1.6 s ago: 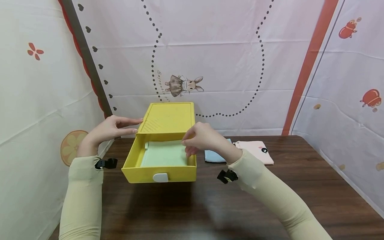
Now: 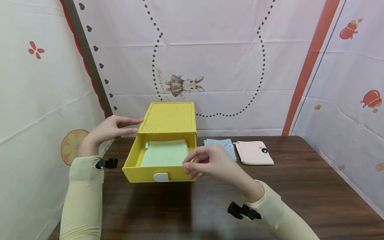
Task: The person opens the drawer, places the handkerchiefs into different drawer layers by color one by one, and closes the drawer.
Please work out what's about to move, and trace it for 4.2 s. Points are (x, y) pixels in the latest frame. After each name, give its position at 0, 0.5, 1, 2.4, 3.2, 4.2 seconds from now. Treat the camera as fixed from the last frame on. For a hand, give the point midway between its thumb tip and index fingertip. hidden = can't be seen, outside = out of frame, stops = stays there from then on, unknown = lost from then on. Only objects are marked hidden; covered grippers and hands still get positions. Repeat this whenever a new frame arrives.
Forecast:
yellow drawer with white handle: (161, 168) (161, 168) (161, 168) (163, 164) (164, 154) (165, 147)
right hand: (182, 168) (175, 182) (167, 190) (164, 181) (165, 169) (165, 159)

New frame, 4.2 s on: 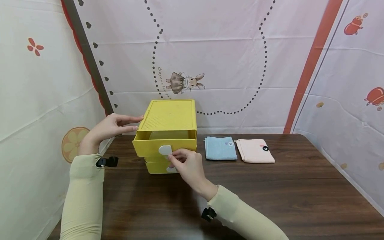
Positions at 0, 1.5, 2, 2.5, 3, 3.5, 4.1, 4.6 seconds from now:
right hand: (165, 157) (168, 147) (167, 146) (168, 149) (169, 156) (171, 160) stops

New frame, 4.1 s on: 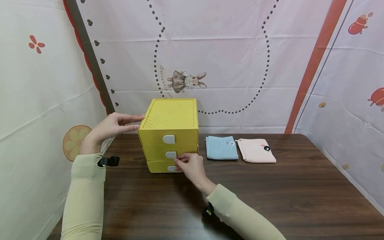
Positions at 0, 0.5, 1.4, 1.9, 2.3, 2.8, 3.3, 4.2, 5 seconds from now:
yellow drawer with white handle: (170, 154) (170, 154) (169, 158) (169, 160) (168, 162) (167, 164) (167, 166) (167, 170) (167, 172)
right hand: (171, 161) (171, 160) (170, 166) (169, 170) (168, 174) (168, 179) (167, 184) (166, 190) (166, 197)

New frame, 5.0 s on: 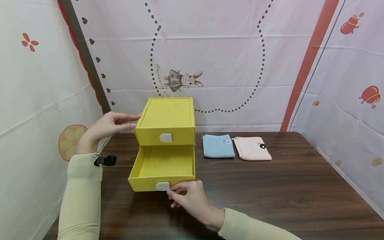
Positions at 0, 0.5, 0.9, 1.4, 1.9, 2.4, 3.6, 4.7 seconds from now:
right hand: (163, 195) (163, 198) (163, 200) (164, 202) (164, 204) (164, 205) (185, 207) (212, 178)

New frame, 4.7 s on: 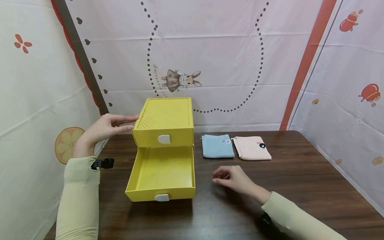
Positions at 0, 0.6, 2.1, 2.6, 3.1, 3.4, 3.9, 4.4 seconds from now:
right hand: (211, 179) (221, 167) (254, 146) (259, 145) (261, 146) (262, 147) (261, 149) (258, 147)

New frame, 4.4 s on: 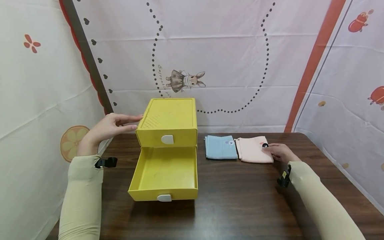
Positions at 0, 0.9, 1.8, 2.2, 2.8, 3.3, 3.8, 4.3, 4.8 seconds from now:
pink handkerchief with black patch: (254, 149) (255, 148) (258, 148) (259, 147) (256, 149) (254, 151) (252, 152) (244, 153) (238, 154)
right hand: (262, 149) (267, 145) (266, 140) (265, 138) (263, 140) (260, 142) (259, 143) (253, 145) (246, 145)

